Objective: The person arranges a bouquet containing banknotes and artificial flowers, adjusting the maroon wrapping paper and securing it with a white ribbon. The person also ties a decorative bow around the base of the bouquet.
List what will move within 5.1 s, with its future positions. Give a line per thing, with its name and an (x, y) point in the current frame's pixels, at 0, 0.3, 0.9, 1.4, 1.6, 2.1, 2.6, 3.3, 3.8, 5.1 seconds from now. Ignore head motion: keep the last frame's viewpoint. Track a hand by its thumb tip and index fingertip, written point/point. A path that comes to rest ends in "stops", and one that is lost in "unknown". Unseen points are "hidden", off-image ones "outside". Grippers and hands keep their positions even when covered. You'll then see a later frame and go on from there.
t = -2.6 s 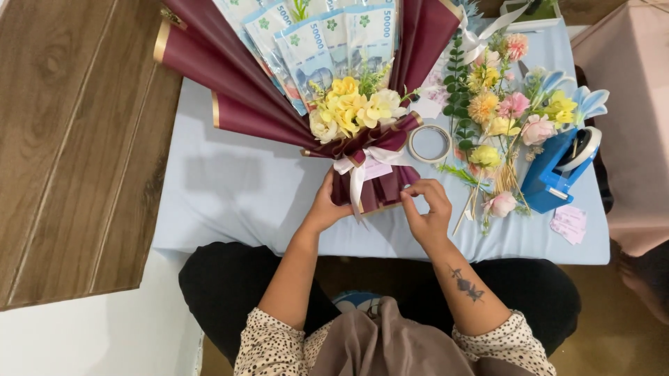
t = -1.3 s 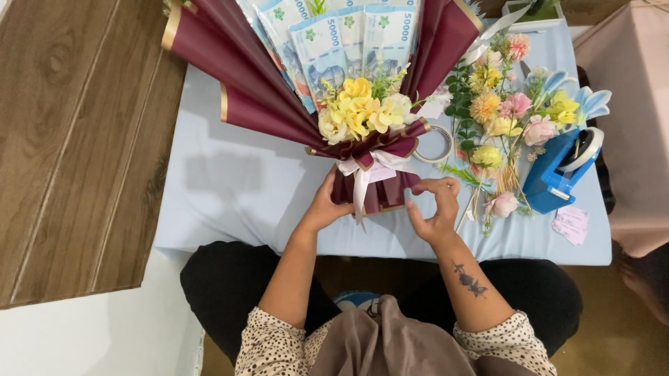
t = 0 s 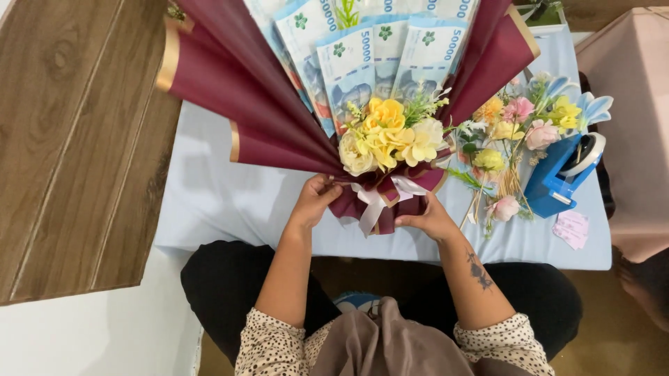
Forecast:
maroon-wrapped bouquet of banknotes and flowers: (382, 89) (402, 72) (375, 83) (387, 78) (387, 78) (387, 76) (384, 94) (379, 119) (390, 130) (378, 120)
left hand: (343, 188)/(339, 184) (344, 186)/(332, 152) (357, 210)/(341, 164) (360, 203)/(346, 157) (358, 201)/(345, 156) (361, 198)/(348, 153) (363, 211)/(350, 166) (380, 221)/(360, 179) (381, 222)/(367, 182) (368, 207)/(358, 176)
right hand: (390, 227)/(398, 182) (390, 216)/(410, 169) (425, 189)/(434, 165) (401, 205)/(422, 165) (408, 202)/(426, 163) (418, 194)/(432, 179) (403, 205)/(437, 169) (382, 211)/(418, 173) (383, 213)/(408, 182) (390, 233)/(410, 171)

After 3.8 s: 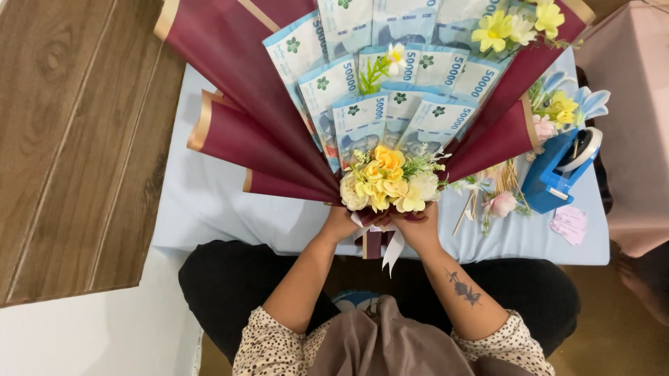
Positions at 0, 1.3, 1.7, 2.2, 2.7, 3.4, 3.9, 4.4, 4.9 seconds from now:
maroon-wrapped bouquet of banknotes and flowers: (389, 125) (377, 116) (380, 113) (378, 116) (357, 109) (377, 115) (368, 113) stops
left hand: (381, 218)/(366, 178) (367, 203)/(357, 172) (364, 203)/(356, 170) (368, 224)/(358, 177) (361, 205)/(348, 170) (372, 204)/(357, 173) (367, 199)/(350, 167) (365, 202)/(350, 170) (365, 206)/(350, 176)
right hand: (383, 208)/(407, 177) (391, 228)/(409, 166) (397, 202)/(413, 168) (400, 199)/(413, 166) (407, 197)/(412, 189) (408, 187)/(409, 205) (404, 194)/(406, 197) (394, 203)/(402, 207) (408, 192)/(426, 184)

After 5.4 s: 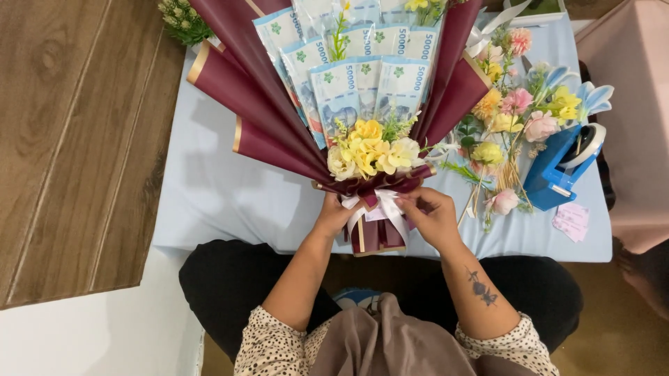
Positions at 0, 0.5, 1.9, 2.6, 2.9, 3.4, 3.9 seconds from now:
maroon-wrapped bouquet of banknotes and flowers: (366, 112) (359, 111) (397, 114) (387, 127) (382, 144) (388, 145) (391, 143)
left hand: (365, 200)/(351, 171) (362, 198)/(349, 172) (370, 191)/(368, 193) (356, 181)/(361, 186) (360, 197)/(357, 184) (366, 202)/(352, 189) (368, 206)/(359, 192)
right hand: (396, 201)/(401, 200) (400, 201)/(416, 192) (396, 199)/(418, 164) (387, 196)/(407, 170) (378, 200)/(396, 177) (385, 199)/(383, 199) (382, 189)/(384, 190)

